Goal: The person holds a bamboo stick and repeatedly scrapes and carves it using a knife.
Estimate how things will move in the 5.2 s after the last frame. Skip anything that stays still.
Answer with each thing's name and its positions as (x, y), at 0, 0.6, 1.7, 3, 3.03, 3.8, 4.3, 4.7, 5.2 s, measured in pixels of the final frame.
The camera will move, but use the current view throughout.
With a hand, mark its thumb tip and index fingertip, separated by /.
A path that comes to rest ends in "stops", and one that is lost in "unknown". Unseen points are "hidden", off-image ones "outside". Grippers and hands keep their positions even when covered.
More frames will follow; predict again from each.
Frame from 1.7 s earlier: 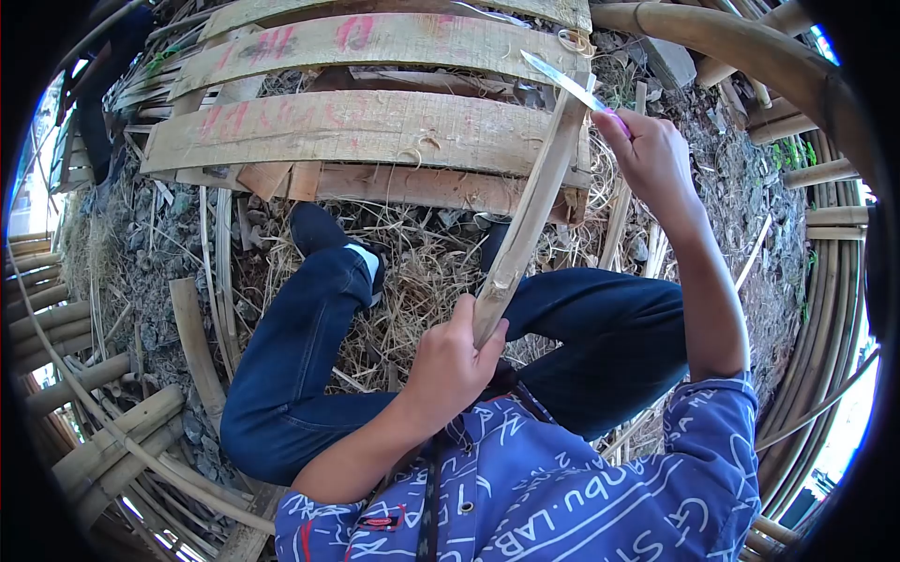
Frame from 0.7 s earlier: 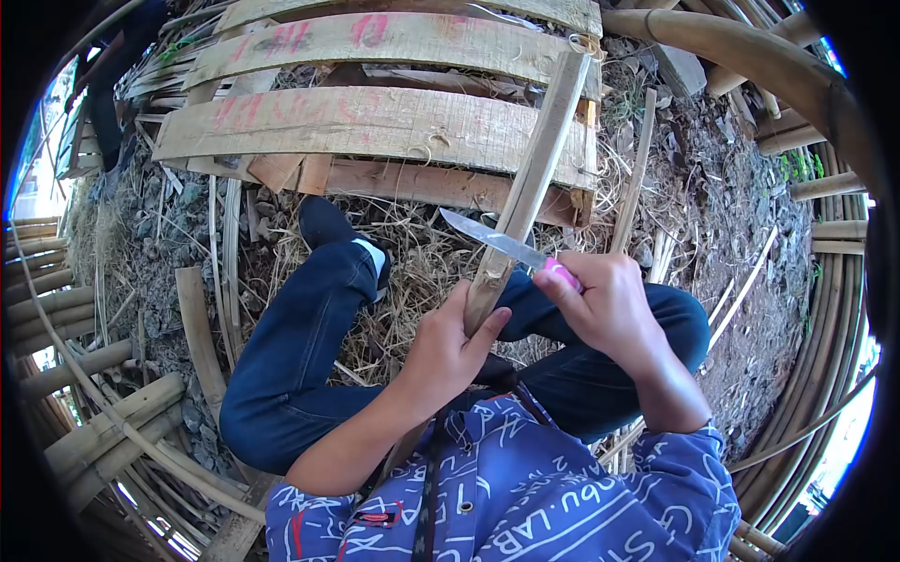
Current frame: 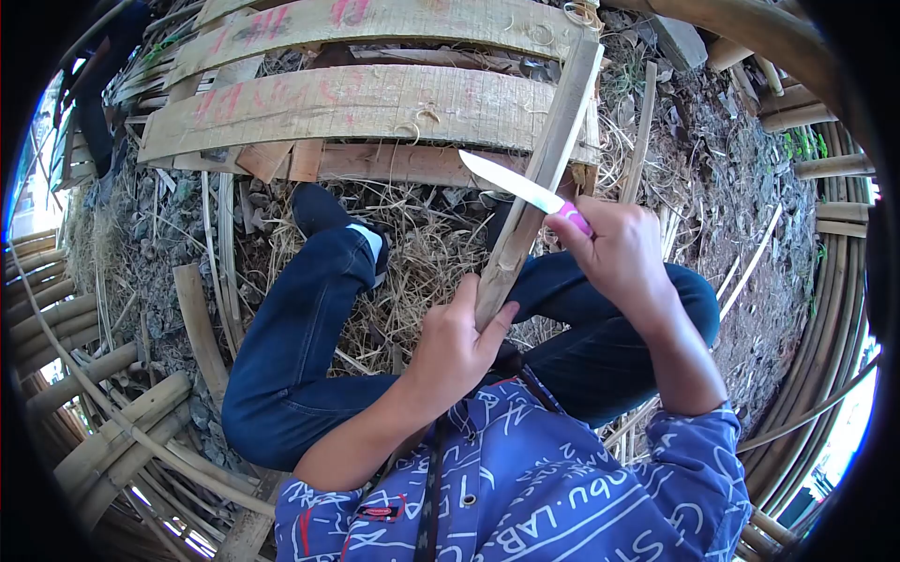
flat bamboo stick: (512, 246) (519, 251) (461, 222) (358, 274) (358, 274) (358, 274) (380, 140) (401, 133) (447, 116)
knife with pink handle: (537, 195) (577, 112) (669, 61) (692, 83) (690, 75) (611, 117) (487, 83) (538, 52) (643, 44)
left hand: (510, 302)/(489, 286) (513, 312)/(491, 299) (460, 300)/(452, 304) outside outside (399, 302)/(375, 254) (430, 235)/(434, 269) (472, 279)/(469, 272) (500, 308)/(483, 291)
right hand: (540, 225)/(581, 237) (586, 134)/(607, 155) (685, 81)/(690, 127) (708, 100)/(691, 152) (709, 101)/(691, 151) (618, 101)/(614, 159) (508, 111)/(547, 129) (554, 87)/(575, 132) (640, 86)/(633, 125)

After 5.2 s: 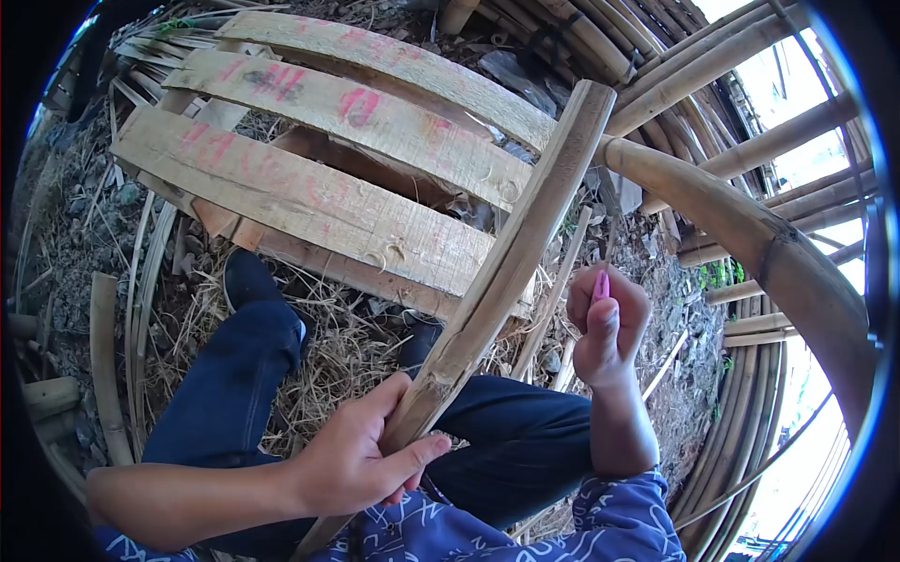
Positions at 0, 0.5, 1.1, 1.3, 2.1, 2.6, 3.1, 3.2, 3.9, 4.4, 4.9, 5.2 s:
flat bamboo stick: (475, 323) (466, 309) (458, 313) (442, 311) (422, 310) (447, 318) (427, 316) (417, 336) (447, 332) (437, 328) (446, 374) (448, 376)
knife with pink handle: (606, 253) (472, 322) (451, 346) (441, 339) (441, 322) (562, 246) (427, 323) (443, 304) (493, 262) (414, 316) (418, 311) (508, 219)
left hand: (448, 439)/(431, 423) (429, 438)/(424, 402) (429, 429)/(421, 413) (422, 423)/(415, 409) (416, 414)/(409, 401) (418, 425)/(411, 413) (408, 413)/(406, 392) (408, 417)/(406, 396) (414, 427)/(411, 415) (406, 388)/(400, 417) (410, 393)/(397, 423) (408, 404)/(400, 434)
right hand: (596, 298)/(575, 307) (487, 361)/(529, 350) (467, 380)/(517, 373) (453, 371)/(506, 366) (451, 350)/(502, 343) (557, 288)/(571, 311) (443, 354)/(488, 352) (461, 324)/(502, 330) (509, 302)/(527, 313) (431, 355)/(462, 352) (436, 347)/(473, 340) (518, 254)/(526, 266)

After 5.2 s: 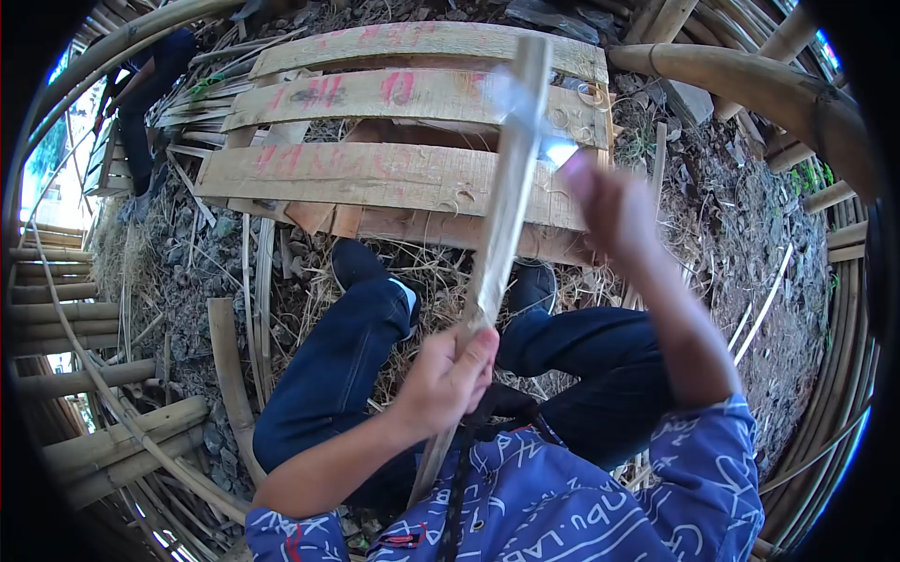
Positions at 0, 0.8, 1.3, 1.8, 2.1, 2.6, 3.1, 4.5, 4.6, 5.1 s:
knife with pink handle: (548, 140) (490, 232) (506, 192) (599, 113) (488, 246) (513, 198) (514, 186) (596, 143) (590, 143) (524, 218)
left hand: (488, 326)/(487, 358) (485, 318)/(488, 331) (488, 318)/(485, 336) (481, 328)/(484, 346) (482, 320)/(479, 341) (488, 331)/(490, 344) (487, 326)/(483, 340) (473, 325)/(470, 333) stops
right hand: (565, 169)/(581, 180) (508, 256)/(539, 254) (520, 222)/(559, 223) (605, 141)/(616, 168) (507, 269)/(540, 268) (525, 223)/(559, 227) (527, 207)/(562, 212) (610, 164)/(617, 185) (605, 167)/(614, 189) (540, 241)/(567, 245)

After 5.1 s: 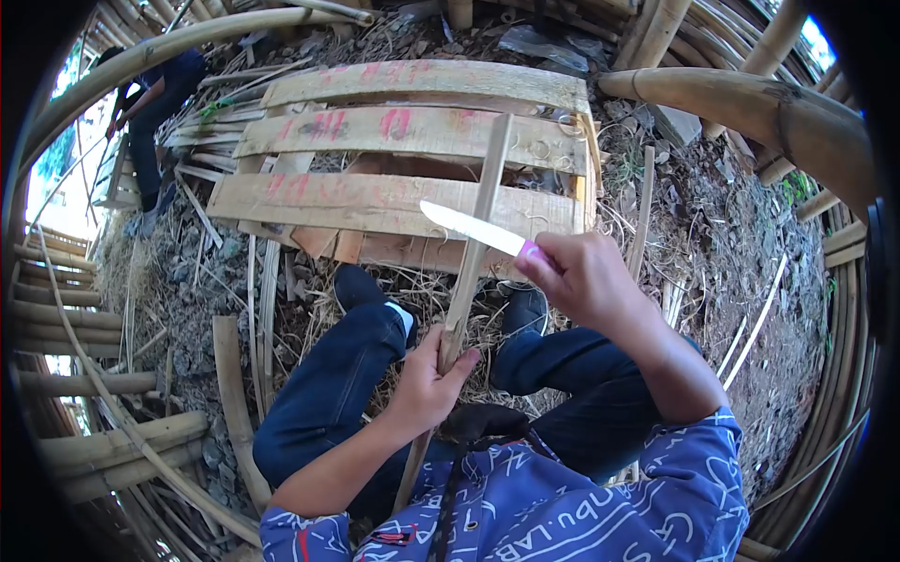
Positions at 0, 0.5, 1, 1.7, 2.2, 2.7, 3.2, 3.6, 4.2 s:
flat bamboo stick: (463, 295) (463, 296) (464, 293) (476, 302) (480, 308) (486, 316) (490, 320) (488, 314) (486, 311)
knife with pink handle: (502, 240) (452, 313) (453, 312) (484, 323) (477, 332) (506, 284) (517, 255) (483, 327) (481, 322)
left hand: (474, 349)/(462, 345) (473, 346)/(463, 337) (469, 346)/(461, 332) (482, 354)/(459, 350) (484, 359)/(468, 350) (487, 364)/(469, 354) (488, 370)/(484, 360) (486, 364)/(486, 357) (483, 362)/(479, 354)
right hand: (516, 259)/(542, 264) (468, 335)/(506, 323) (468, 330)/(508, 321) (497, 338)/(532, 341) (487, 351)/(516, 357) (510, 306)/(543, 313) (521, 281)/(547, 292) (488, 348)/(527, 349) (485, 341)/(525, 341)

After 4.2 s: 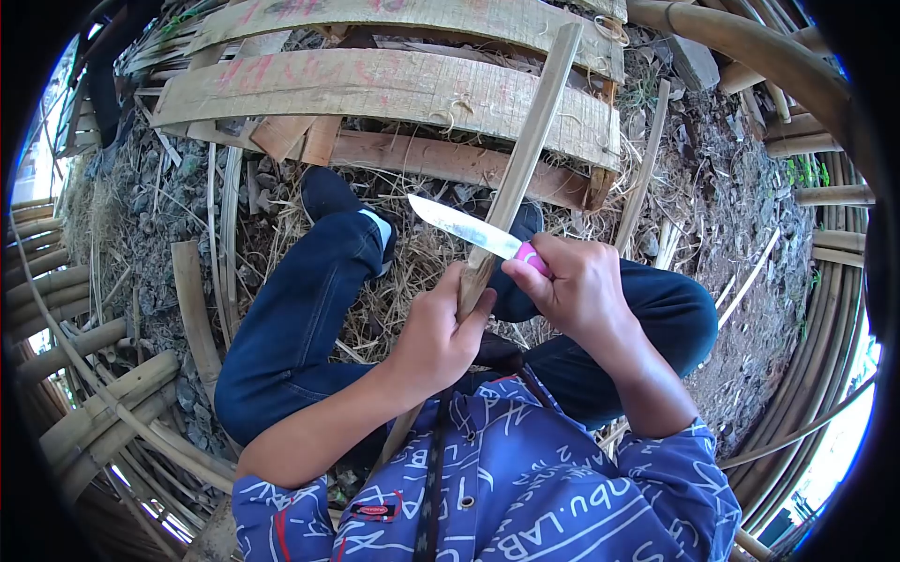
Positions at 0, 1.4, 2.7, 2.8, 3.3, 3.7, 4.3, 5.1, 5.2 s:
flat bamboo stick: (498, 225) (505, 255) (522, 269) (521, 265) (524, 268) (519, 260) (546, 310) (523, 281) (523, 282)
knife with pink handle: (492, 239) (573, 130) (652, 92) (638, 116) (580, 211) (557, 208) (640, 130) (638, 163) (627, 170)
left hand: (491, 290)/(485, 280) (502, 308)/(491, 308) (526, 332)/(513, 324) (528, 334)/(518, 326) (523, 323)/(509, 333) (517, 322)/(503, 328) (530, 357)/(527, 335) (502, 342)/(487, 364) (503, 341)/(489, 361)
right hand: (499, 265)/(547, 268) (582, 157)/(600, 183) (672, 119)/(668, 156) (655, 143)/(657, 177) (592, 234)/(620, 254) (568, 229)/(600, 244) (644, 147)/(646, 178) (644, 186)/(646, 219) (632, 194)/(635, 226)

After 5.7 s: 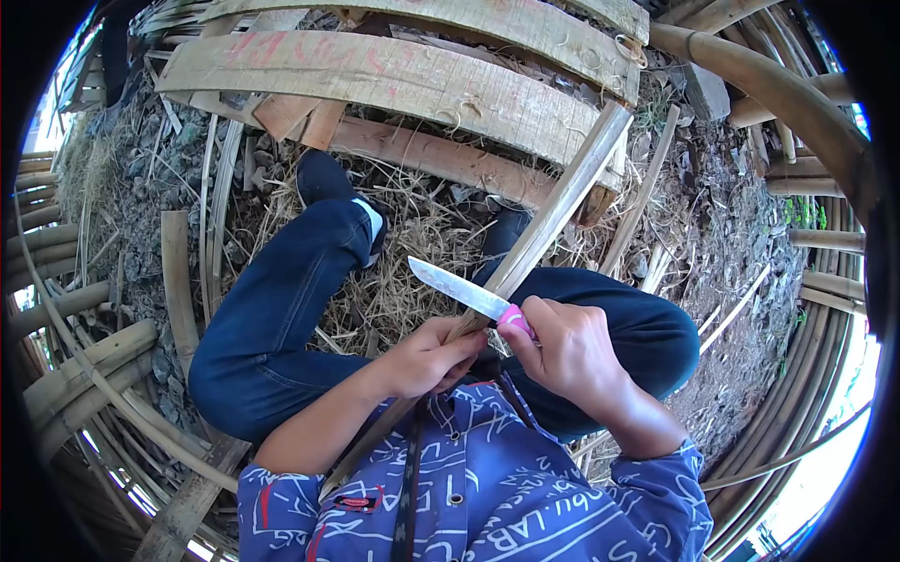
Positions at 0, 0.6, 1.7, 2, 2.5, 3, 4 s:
flat bamboo stick: (508, 275) (500, 276) (507, 288) (505, 285) (511, 297) (502, 289) (496, 282)
knife with pink handle: (484, 301) (483, 295) (538, 232) (536, 227) (620, 140) (552, 230) (632, 179)
left hand: (482, 333)/(477, 350) (483, 327)/(486, 338) (488, 335)/(486, 345) (489, 337)/(489, 345) (492, 345)/(497, 348) (486, 334)/(473, 355) (483, 327)/(466, 352)
right hand: (502, 326)/(537, 327) (495, 317)/(536, 313) (545, 257)/(586, 269) (556, 242)/(590, 254) (643, 158)/(648, 189) (570, 255)/(595, 273) (633, 205)/(630, 230)

